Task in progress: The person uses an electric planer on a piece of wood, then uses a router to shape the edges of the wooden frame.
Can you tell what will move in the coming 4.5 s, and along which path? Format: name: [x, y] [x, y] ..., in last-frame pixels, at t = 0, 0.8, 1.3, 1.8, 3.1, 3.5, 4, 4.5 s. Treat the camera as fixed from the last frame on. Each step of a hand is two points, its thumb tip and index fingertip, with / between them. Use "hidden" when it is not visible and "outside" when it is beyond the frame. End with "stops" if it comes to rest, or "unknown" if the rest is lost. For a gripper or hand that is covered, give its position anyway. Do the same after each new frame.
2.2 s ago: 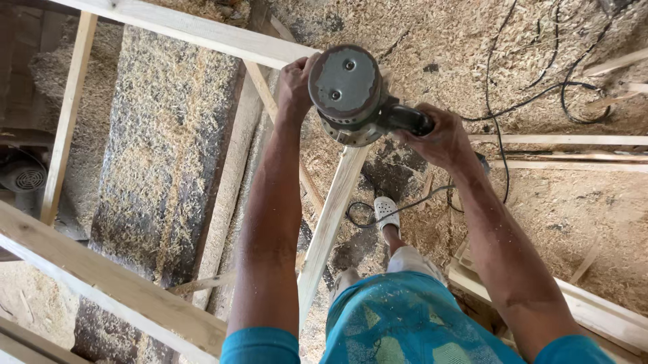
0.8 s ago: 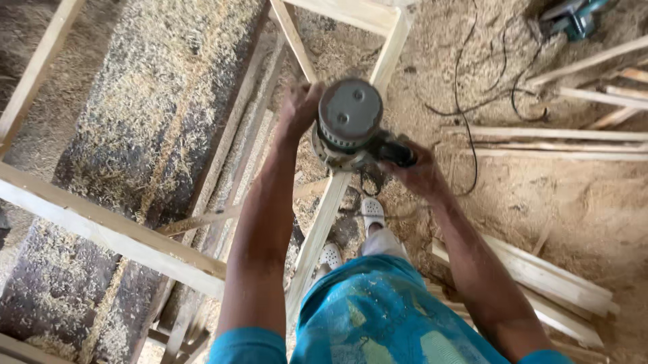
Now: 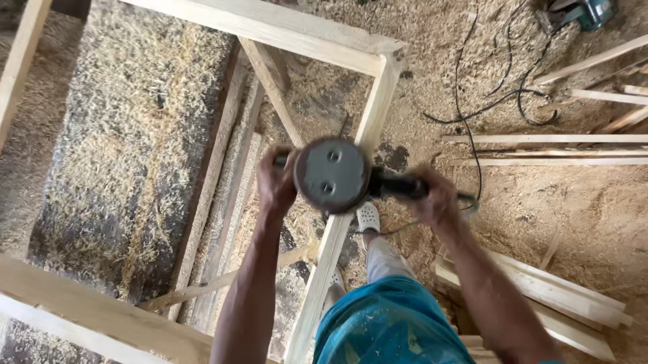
green and grey electric router: [336, 176] [376, 69] [331, 207] [313, 276] outside [309, 307] [351, 139] [296, 337]
left hand: [301, 148]/[298, 151] [336, 43]/[334, 46] [292, 181]/[295, 180] [266, 265]/[264, 254] outside [261, 309]/[260, 305] [307, 143]/[305, 145] [247, 348]/[250, 342]
right hand: [390, 185]/[406, 173] [424, 96]/[437, 86] [378, 232]/[390, 219] [361, 300]/[374, 288] outside [364, 309]/[361, 295] [410, 157]/[404, 139] [355, 328]/[357, 320]

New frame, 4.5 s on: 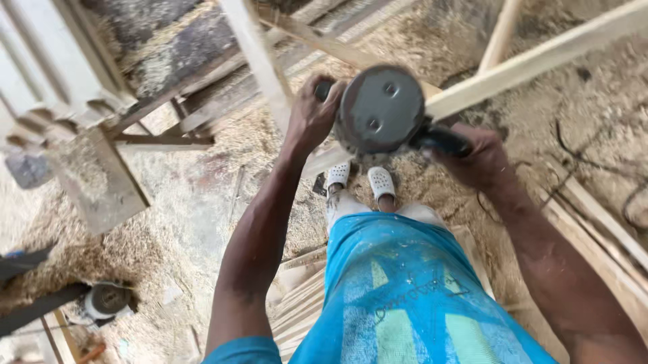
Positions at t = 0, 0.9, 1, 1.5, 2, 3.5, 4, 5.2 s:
green and grey electric router: [381, 113] [299, 146] [302, 142] [280, 67] [260, 19] [278, 33] outside hidden
left hand: [343, 81]/[338, 87] [289, 167]/[282, 158] [287, 159]/[279, 151] [269, 102]/[257, 99] [250, 51]/[236, 49] [241, 45]/[245, 42] outside unknown
right hand: [432, 149]/[440, 144] [363, 167]/[362, 145] [362, 162]/[361, 142] [335, 96]/[339, 84] [309, 36]/[314, 24] [302, 85]/[312, 78] outside unknown

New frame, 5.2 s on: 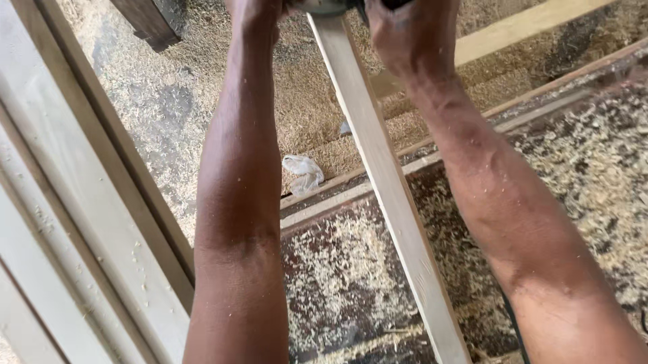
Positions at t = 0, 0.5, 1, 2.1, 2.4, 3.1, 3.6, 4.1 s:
green and grey electric router: hidden outside [413, 181] outside outside outside outside outside

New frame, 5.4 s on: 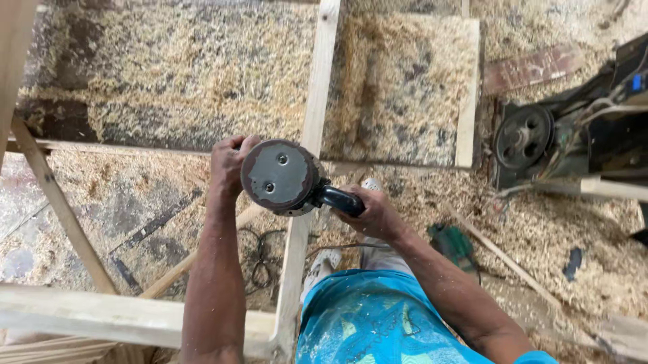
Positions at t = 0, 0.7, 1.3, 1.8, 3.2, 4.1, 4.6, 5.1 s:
green and grey electric router: [285, 179] [292, 68] outside outside outside [317, 4] outside outside
left hand: [254, 136]/[258, 147] [259, 37]/[262, 47] outside outside outside outside outside outside
right hand: [336, 214]/[338, 194] [353, 89]/[350, 72] outside outside outside [370, 24]/[374, 17] outside outside

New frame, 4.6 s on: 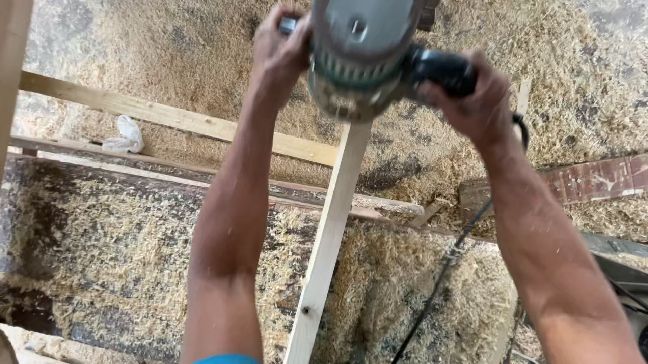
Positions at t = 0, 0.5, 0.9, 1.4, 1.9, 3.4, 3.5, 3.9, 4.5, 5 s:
green and grey electric router: [360, 53] [362, 40] [336, 160] [305, 275] [298, 321] [336, 197] [331, 206] outside outside outside
left hand: [308, 29]/[305, 27] outside [291, 126]/[294, 126] [262, 245]/[262, 242] [256, 290]/[255, 286] [289, 157]/[292, 156] [289, 167]/[292, 166] [237, 353]/[236, 338] outside outside
right hand: [425, 82]/[444, 61] [429, 63]/[448, 43] [390, 207]/[412, 199] [359, 318]/[377, 307] outside/[366, 355] [392, 234]/[402, 221] [386, 243]/[394, 230] outside outside outside

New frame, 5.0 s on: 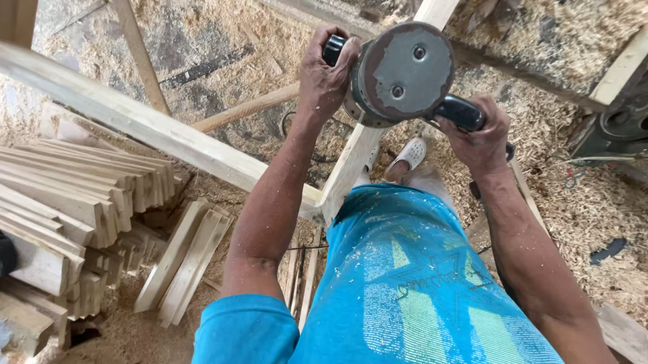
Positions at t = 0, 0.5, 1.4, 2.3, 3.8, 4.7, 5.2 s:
green and grey electric router: [399, 77] [358, 148] [304, 208] [326, 208] outside hidden hidden
black router power cord: [504, 103] [504, 103] [504, 103] [504, 103] [377, 122] [558, 99] outside
left hand: [354, 42]/[345, 40] [318, 119]/[312, 114] [273, 182]/[271, 173] [289, 178]/[284, 176] [573, 175]/[562, 152] [547, 91]/[538, 97] outside
right hand: [438, 117]/[460, 106] [407, 176]/[423, 168] [369, 237]/[378, 222] [397, 217]/[385, 194] outside outside unknown

